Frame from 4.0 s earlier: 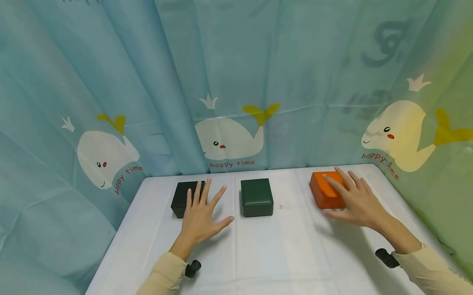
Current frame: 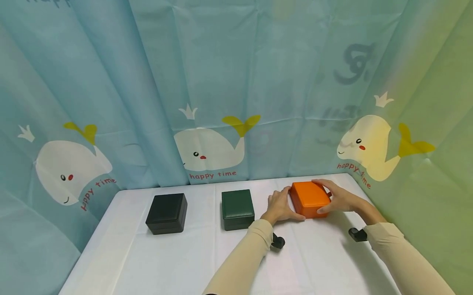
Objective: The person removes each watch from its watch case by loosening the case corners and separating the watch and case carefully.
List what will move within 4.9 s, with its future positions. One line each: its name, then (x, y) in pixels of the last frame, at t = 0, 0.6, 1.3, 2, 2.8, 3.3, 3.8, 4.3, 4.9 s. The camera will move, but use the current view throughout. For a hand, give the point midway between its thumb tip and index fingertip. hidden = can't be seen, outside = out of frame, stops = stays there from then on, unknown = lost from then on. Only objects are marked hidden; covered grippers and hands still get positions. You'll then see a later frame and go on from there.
right hand: (315, 197) (315, 195) (316, 191) (317, 186) (317, 180) (315, 176) (315, 174) (315, 175) (318, 170)

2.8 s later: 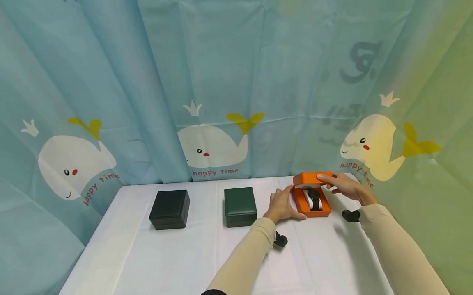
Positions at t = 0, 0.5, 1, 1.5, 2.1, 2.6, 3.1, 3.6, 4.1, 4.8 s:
right hand: (320, 179) (318, 175) (318, 173) (318, 174) (321, 169) (328, 173) (333, 180) (330, 191) (323, 196) (321, 200)

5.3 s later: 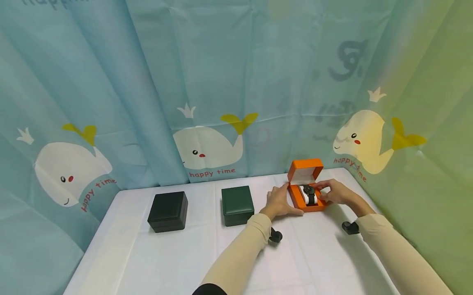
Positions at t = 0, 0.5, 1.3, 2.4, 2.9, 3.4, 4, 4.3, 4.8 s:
black wristwatch: (310, 193) (310, 193) (310, 193) (310, 193) (310, 193) (310, 193) (312, 190) (314, 186) (315, 184)
white watch cushion: (307, 195) (307, 195) (307, 195) (307, 195) (308, 195) (308, 195) (308, 191) (311, 189) (312, 187)
left hand: (296, 197) (297, 192) (304, 192) (307, 196) (306, 196) (307, 196) (308, 191) (311, 188) (312, 186)

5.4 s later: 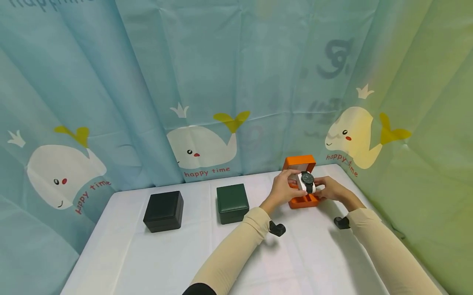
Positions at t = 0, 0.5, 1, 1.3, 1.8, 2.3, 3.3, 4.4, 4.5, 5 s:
right hand: (311, 190) (311, 190) (310, 188) (310, 184) (312, 180) (309, 182) (305, 186) (310, 185) stops

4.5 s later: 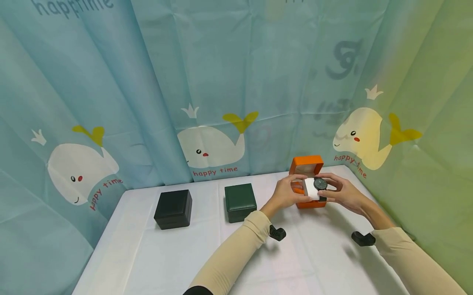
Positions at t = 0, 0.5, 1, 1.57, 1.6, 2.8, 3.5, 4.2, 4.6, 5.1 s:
black wristwatch: (321, 187) (321, 187) (323, 189) (323, 194) (323, 194) (322, 196) (327, 194) (331, 196) (331, 199) (329, 210)
white watch cushion: (313, 188) (313, 189) (310, 190) (306, 190) stops
right hand: (318, 186) (319, 185) (322, 185) (321, 190) (321, 190) (321, 192) (325, 192) (329, 194) (329, 198) (328, 209)

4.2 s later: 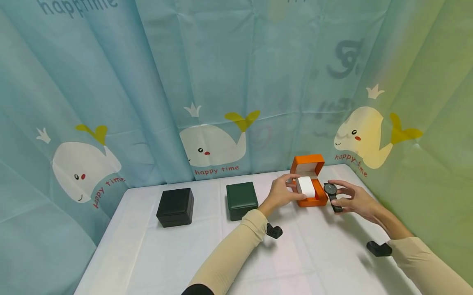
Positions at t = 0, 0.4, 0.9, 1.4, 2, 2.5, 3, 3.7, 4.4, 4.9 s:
black wristwatch: (332, 195) (332, 198) (330, 209) (326, 220) stops
right hand: (330, 193) (330, 196) (329, 207) (324, 218) (323, 219) (322, 219) (322, 219) (322, 218) (325, 215) (325, 213)

